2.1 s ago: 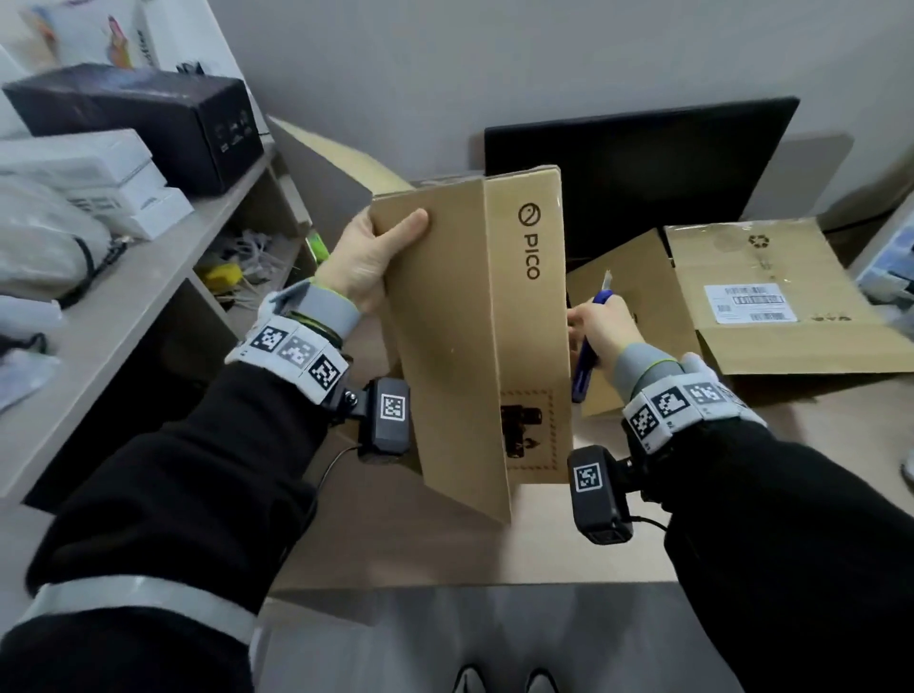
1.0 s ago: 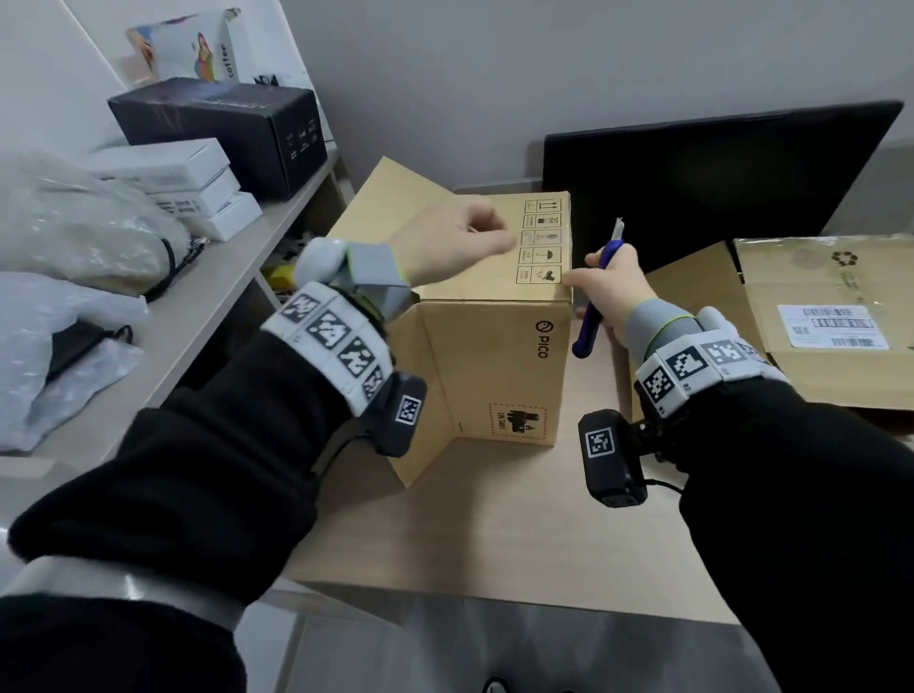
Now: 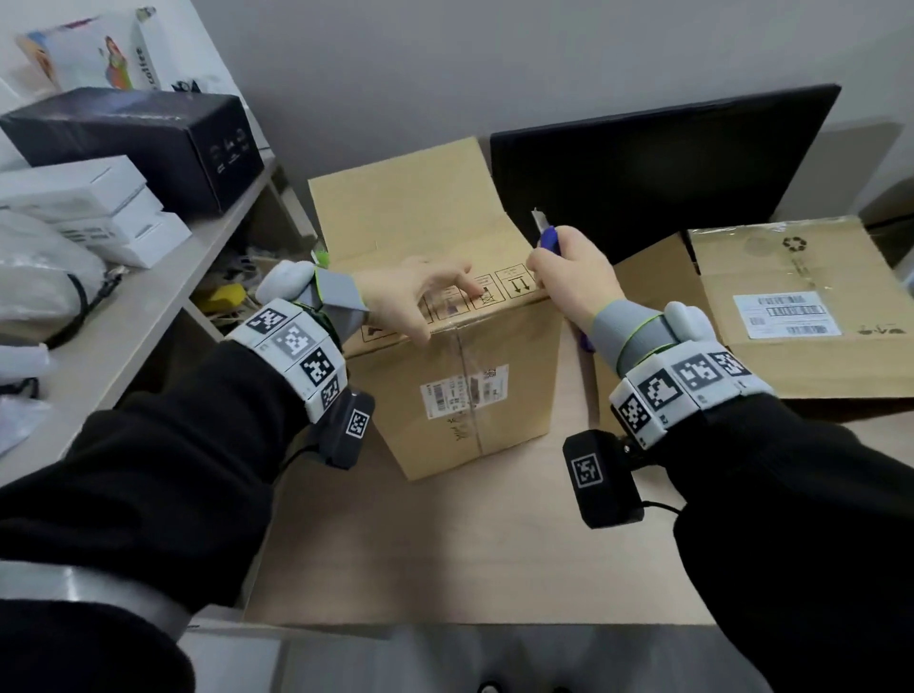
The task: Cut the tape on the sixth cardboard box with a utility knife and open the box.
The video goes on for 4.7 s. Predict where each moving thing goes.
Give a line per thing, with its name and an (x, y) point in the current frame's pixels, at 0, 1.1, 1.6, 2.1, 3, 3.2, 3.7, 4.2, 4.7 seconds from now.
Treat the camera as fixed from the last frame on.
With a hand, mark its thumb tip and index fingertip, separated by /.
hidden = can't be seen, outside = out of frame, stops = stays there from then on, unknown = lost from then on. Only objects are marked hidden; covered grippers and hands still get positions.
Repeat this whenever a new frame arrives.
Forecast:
PICO cardboard box: (450, 336) (433, 343) (431, 341) (428, 336) (433, 331) (433, 337) (433, 338) (436, 334) (449, 340)
blue utility knife: (557, 260) (527, 266) (564, 241) (665, 239) (516, 318) (497, 329) (489, 330) (488, 351) (493, 408)
left hand: (426, 346)/(476, 305) (425, 282)/(448, 276) (427, 289)/(447, 286) (460, 301)/(448, 294) (474, 328)/(464, 275) (472, 326)/(462, 305) (466, 326)/(450, 319) (464, 330)/(446, 322) (470, 334)/(457, 325)
right hand: (536, 256)/(540, 266) (422, 306)/(454, 306) (456, 299)/(491, 299) (522, 255)/(559, 269) (507, 311)/(508, 321) (490, 321)/(493, 339) (482, 328)/(489, 344) (480, 352)/(484, 365) (490, 410)/(494, 417)

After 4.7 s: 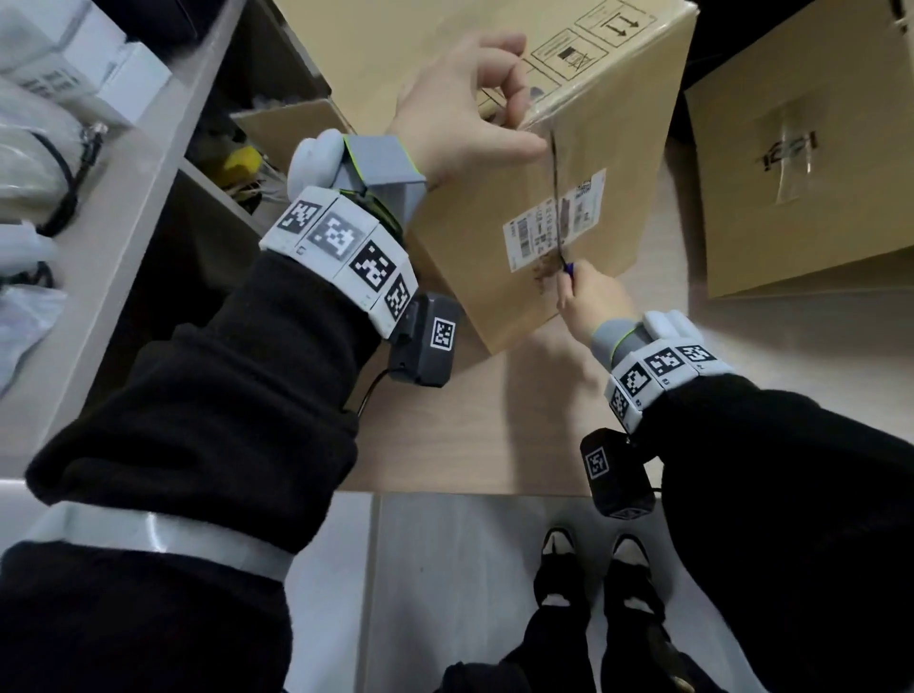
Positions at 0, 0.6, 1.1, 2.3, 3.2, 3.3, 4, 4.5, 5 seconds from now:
PICO cardboard box: (514, 164) (515, 160) (505, 157) (496, 171) (486, 180) (477, 184) (510, 249) stops
blue utility knife: (568, 269) (565, 274) (579, 280) (664, 174) outside outside (632, 156) (645, 193) (663, 288)
left hand: (544, 150)/(526, 138) (541, 150)/(522, 138) (544, 143)/(519, 121) (460, 241)/(413, 249) (341, 98)/(300, 72) (357, 141)/(300, 94) (452, 283)/(408, 251) (534, 301)/(503, 227) (538, 297)/(507, 223)
right hand: (564, 270)/(569, 281) (561, 278)/(569, 279) (575, 278)/(582, 292) (629, 174)/(655, 141) (614, 13)/(665, 25) (607, 42)/(662, 33) (597, 190)/(622, 174) (629, 205)/(645, 211) (544, 313)/(556, 314)

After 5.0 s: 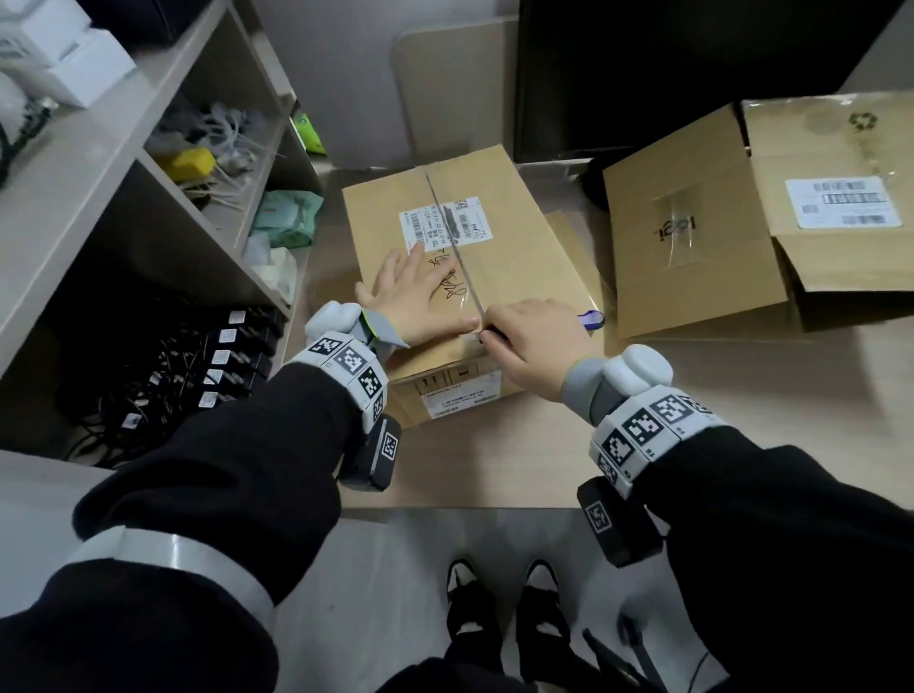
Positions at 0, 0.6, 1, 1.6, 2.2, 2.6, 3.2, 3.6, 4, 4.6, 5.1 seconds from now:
blue utility knife: (583, 320) (553, 342) (558, 348) (583, 348) (585, 294) (504, 255) (465, 263) (468, 273) (485, 309) (507, 347) (550, 274)
left hand: (481, 321)/(457, 255) (473, 321)/(454, 255) (478, 322)/(454, 255) (478, 327)/(453, 257) (486, 344)/(457, 256) (481, 297)/(443, 232) (442, 306)/(444, 241) (448, 303)/(445, 240) (471, 304)/(443, 239) (471, 302)/(441, 237) (480, 291)/(428, 248)
right hand: (487, 332)/(496, 337) (470, 361)/(481, 354) (473, 359)/(487, 349) (538, 337)/(557, 340) (586, 286)/(593, 306) (511, 266)/(513, 274) (466, 262)/(477, 254) (468, 275)/(476, 269) (486, 315)/(487, 311) (533, 365)/(519, 349) (524, 289)/(561, 301)

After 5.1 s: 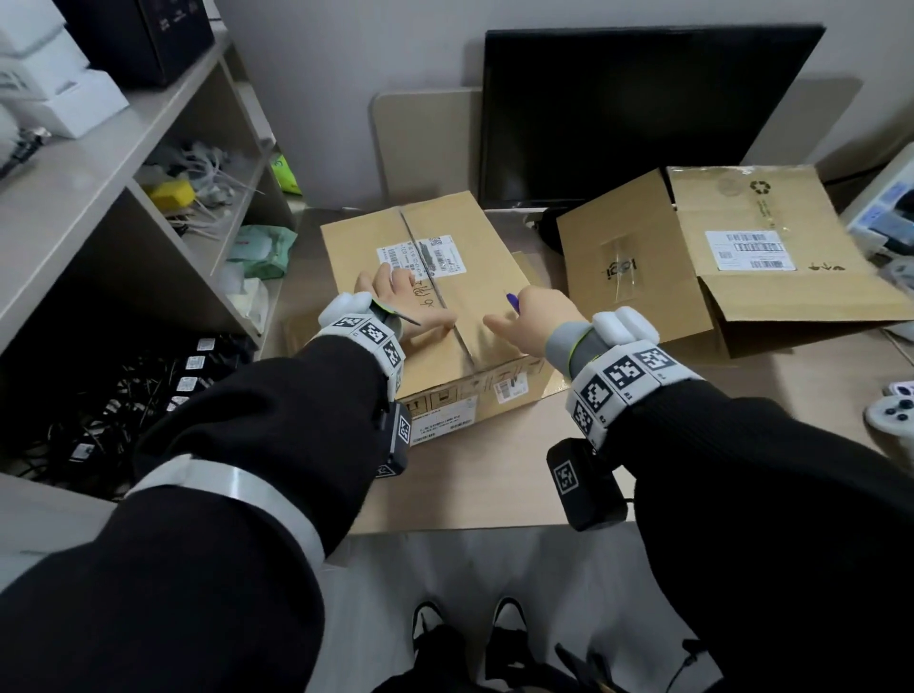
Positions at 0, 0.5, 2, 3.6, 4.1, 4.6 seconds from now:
PICO cardboard box: (436, 312) (437, 305) (422, 289) (463, 327) (454, 319) (445, 298)
blue utility knife: (514, 302) (502, 314) (545, 201) (645, 383) (602, 275) (542, 268)
left hand: (451, 319)/(401, 280) (450, 309)/(402, 283) (292, 240)/(288, 241) (424, 387)/(416, 316) unknown
right hand: (492, 315)/(524, 325) (483, 337)/(518, 339) (534, 219)/(556, 241) (621, 352)/(626, 355) (567, 291)/(594, 299) (521, 290)/(546, 293)

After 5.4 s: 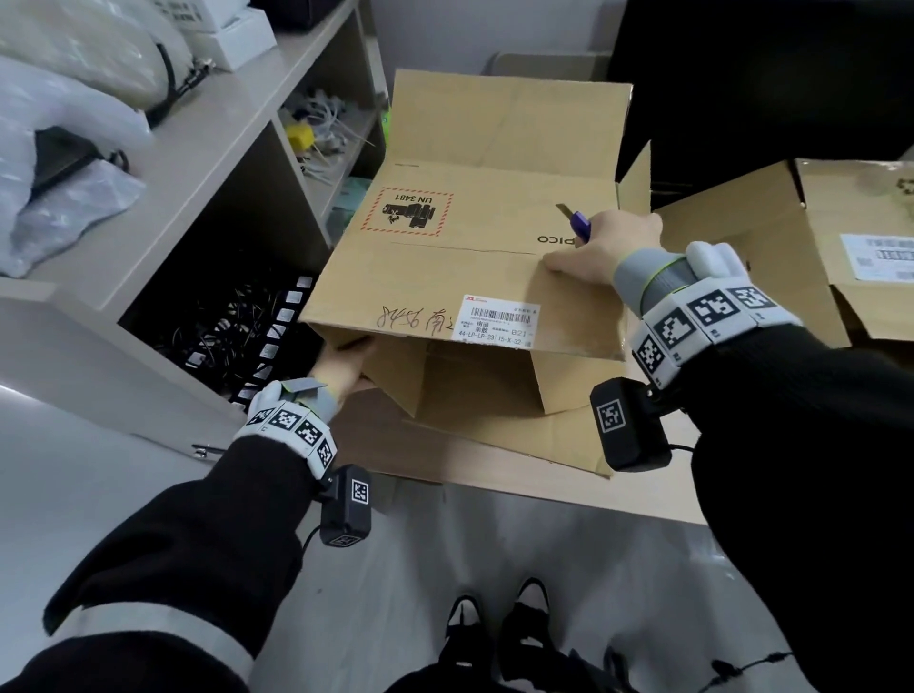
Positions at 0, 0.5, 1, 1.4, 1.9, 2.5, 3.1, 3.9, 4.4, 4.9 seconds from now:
PICO cardboard box: (483, 264) (484, 255) (480, 294) (497, 321) (515, 324) (506, 293) (505, 281) (384, 224) stops
blue utility knife: (580, 226) (582, 219) (525, 327) (517, 376) (536, 372) (514, 333) (541, 301) outside outside (739, 288)
flattened Logi cardboard box: (807, 250) (807, 250) (807, 250) (807, 250) (807, 250) (807, 250) (807, 250) (835, 271) (839, 242) (597, 242)
left hand: (377, 347)/(366, 337) (436, 401)/(430, 452) (482, 413)/(463, 410) (444, 423)/(441, 441) (487, 390)/(467, 351) (472, 359)/(455, 307) (464, 310)/(457, 287) (737, 284)/(654, 273) (747, 225)/(652, 237) (503, 239)/(450, 224)
right hand: (553, 255)/(588, 260) (554, 235)/(597, 246) (509, 344)/(531, 330) (512, 393)/(526, 374) (530, 384)/(543, 360) (522, 338)/(525, 316) (541, 302)/(544, 307) outside outside (694, 283)/(717, 313)

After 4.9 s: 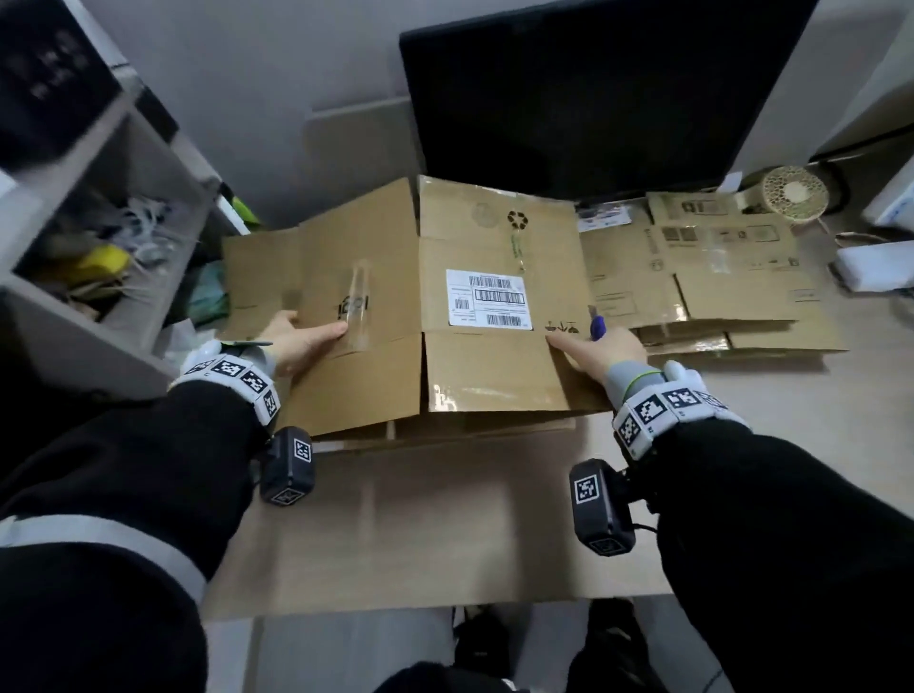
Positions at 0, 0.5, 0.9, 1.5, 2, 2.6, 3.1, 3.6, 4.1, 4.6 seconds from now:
blue utility knife: (597, 327) (488, 349) (508, 338) (781, 239) (806, 264) (830, 277) (622, 309) (483, 332) (484, 313) (487, 301)
flattened Logi cardboard box: (443, 307) (380, 341) (392, 343) (371, 317) stops
stack of flattened SF Express boxes: (707, 279) (707, 279) (707, 279) (621, 300) (620, 324) (625, 296) (442, 277) (402, 351) (424, 359) (433, 344)
left hand: (344, 326)/(294, 316) (398, 376)/(375, 334) (411, 390)/(380, 350) (602, 270)/(548, 270) (610, 282)/(539, 286) (619, 254)/(612, 245) (374, 265)/(371, 251) (297, 347)/(260, 337) (314, 359)/(287, 327) (379, 353)/(337, 309)
right hand: (551, 332)/(584, 358) (463, 369)/(482, 378) (496, 357)/(511, 362) (745, 259)/(771, 271) (762, 281)/(779, 293) (779, 284)/(789, 305) (568, 279)/(583, 295) (454, 345)/(476, 354) (450, 345)/(476, 338) (465, 328)/(485, 320)

